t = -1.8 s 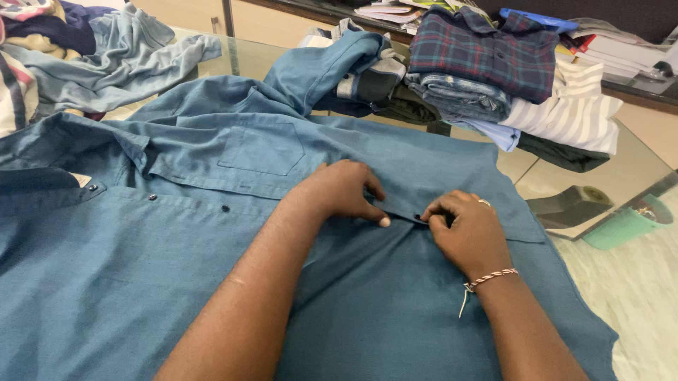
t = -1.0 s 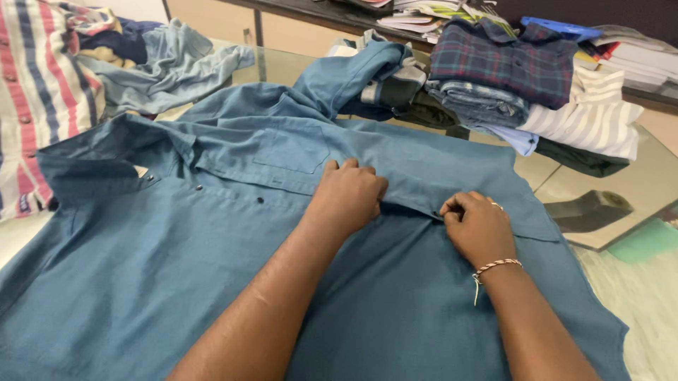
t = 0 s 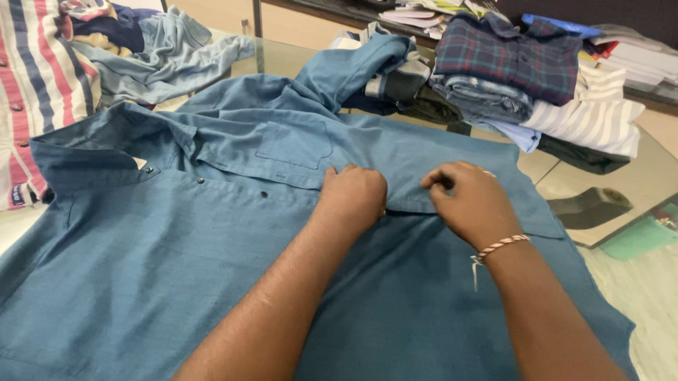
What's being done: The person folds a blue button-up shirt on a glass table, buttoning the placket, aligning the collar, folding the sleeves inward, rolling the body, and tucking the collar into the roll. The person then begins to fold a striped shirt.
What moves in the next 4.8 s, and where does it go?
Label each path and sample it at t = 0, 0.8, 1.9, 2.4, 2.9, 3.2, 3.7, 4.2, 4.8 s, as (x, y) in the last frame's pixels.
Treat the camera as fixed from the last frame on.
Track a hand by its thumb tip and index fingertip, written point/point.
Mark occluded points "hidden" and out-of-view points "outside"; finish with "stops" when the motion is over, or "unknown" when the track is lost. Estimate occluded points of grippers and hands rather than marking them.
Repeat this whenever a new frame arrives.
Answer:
left hand: (379, 209)/(373, 201) (379, 211)/(379, 195) (371, 198)/(367, 198) (374, 196)/(369, 190) (314, 198)/(316, 184) (318, 190)/(317, 185) (318, 186)/(318, 184) (314, 180)/(313, 183) (318, 180)/(312, 166)
right hand: (434, 186)/(427, 185) (395, 178)/(392, 176) (391, 177)/(390, 177) (390, 179)/(389, 180) (393, 183)/(391, 183) (392, 181)/(388, 183) (334, 182)/(333, 182) (323, 201)/(325, 193) (325, 183)/(326, 171)

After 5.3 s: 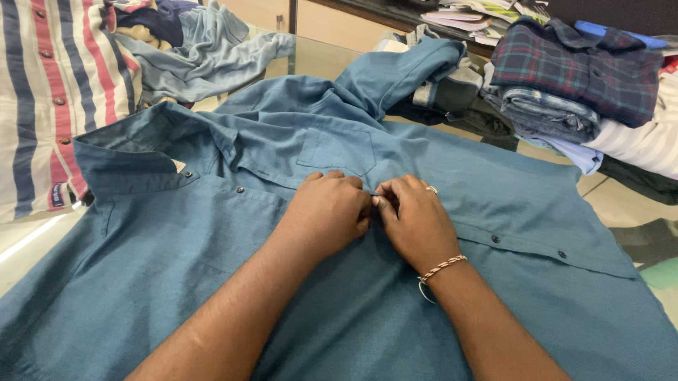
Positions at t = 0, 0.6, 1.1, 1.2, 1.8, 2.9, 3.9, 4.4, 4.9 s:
left hand: (365, 219)/(360, 210) (371, 220)/(368, 212) (372, 217)/(366, 210) (372, 217)/(367, 210) (372, 209)/(372, 200) (353, 216)/(355, 207) (346, 201)/(345, 198) (347, 202)/(341, 200) (351, 211)/(355, 199)
right hand: (378, 201)/(382, 197) (380, 209)/(383, 201) (380, 212)/(379, 211) (379, 211)/(375, 211) (374, 219)/(377, 212) (368, 217)/(370, 207) (362, 214)/(364, 210) (359, 215)/(360, 211) (364, 213)/(367, 209)

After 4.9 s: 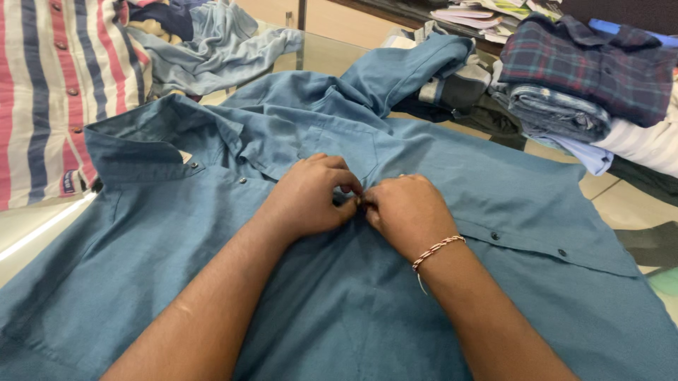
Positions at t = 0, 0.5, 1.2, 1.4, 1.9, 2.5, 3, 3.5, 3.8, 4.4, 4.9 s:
left hand: (352, 206)/(357, 194) (362, 214)/(361, 201) (364, 209)/(363, 200) (360, 211)/(363, 199) (365, 216)/(365, 211) (370, 213)/(365, 209) (369, 198)/(357, 200) (366, 188)/(356, 193) (359, 210)/(355, 204) (366, 209)/(359, 203) (374, 197)/(371, 206)
right hand: (365, 208)/(369, 205) (371, 206)/(371, 201) (376, 201)/(371, 198) (375, 208)/(377, 205) (377, 205)/(382, 200) (378, 203)/(385, 199) (373, 196)/(372, 193) (370, 201)/(376, 190) (364, 213)/(369, 201) (373, 210)/(373, 210) (373, 202)/(374, 197)

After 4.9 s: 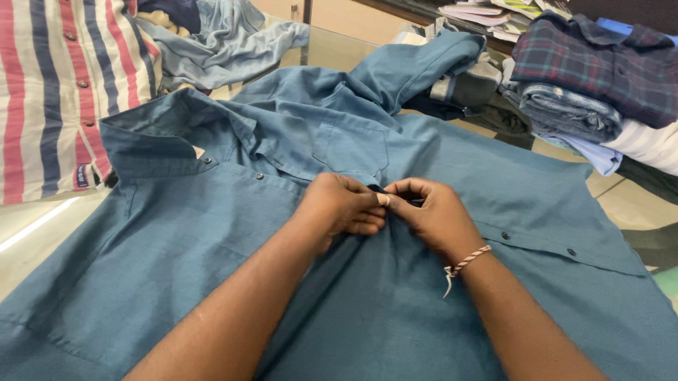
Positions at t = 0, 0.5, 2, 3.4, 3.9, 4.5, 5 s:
left hand: (384, 195)/(380, 204) (386, 202)/(375, 210) (370, 203)/(379, 186) (321, 187)/(313, 178) (319, 197)/(313, 190) (325, 201)/(322, 192) (336, 196)/(311, 201)
right hand: (383, 200)/(384, 195) (393, 195)/(388, 191) (386, 198)/(391, 188) (358, 203)/(362, 188) (338, 197)/(345, 191) (342, 197)/(348, 188) (340, 189)/(347, 182)

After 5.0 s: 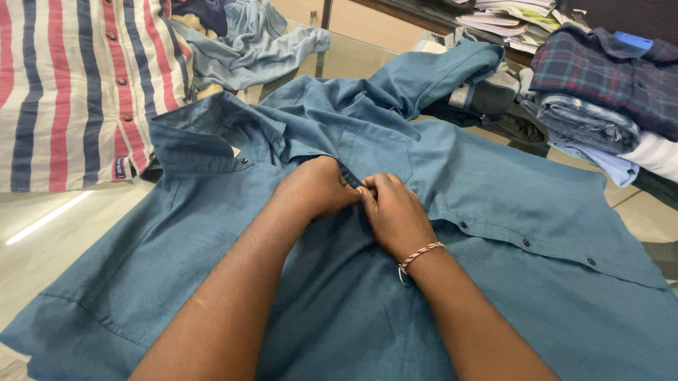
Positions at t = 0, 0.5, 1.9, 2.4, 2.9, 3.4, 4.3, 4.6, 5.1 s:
left hand: (359, 196)/(334, 201) (355, 189)/(352, 202) (321, 185)/(300, 196) (326, 174)/(318, 183) (330, 166)/(326, 161) (333, 186)/(339, 177) (286, 185)/(288, 176) (276, 194)/(283, 187) (286, 192)/(291, 183)
right hand: (362, 190)/(368, 183) (355, 198)/(355, 189) (342, 208)/(352, 201) (343, 205)/(348, 197) (348, 194)/(354, 195) (350, 192)/(356, 184) (357, 203)/(356, 193) stops

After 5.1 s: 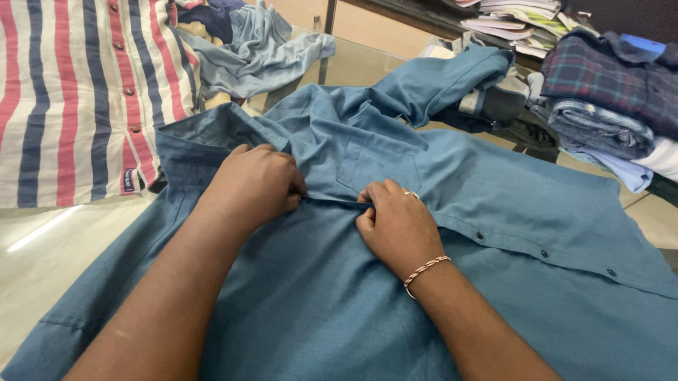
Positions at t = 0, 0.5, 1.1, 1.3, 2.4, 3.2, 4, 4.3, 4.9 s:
blue button-up shirt: (400, 232) (398, 233) (400, 231) (399, 231) (399, 236) (396, 238) (422, 314) (442, 367) outside
left hand: (294, 203)/(299, 193) (296, 196)/(295, 194) (294, 205)/(295, 194) (294, 210)/(292, 200) (295, 182)/(296, 177) (267, 188)/(271, 170) (247, 221)/(228, 235) (248, 273)/(221, 280) (202, 302)/(172, 281)
right hand: (370, 211)/(366, 203) (367, 212)/(365, 203) (368, 210)/(366, 203) (367, 211)/(365, 203) (365, 212)/(364, 203) (362, 224)/(366, 205) (390, 308)/(392, 269) outside/(419, 327) outside

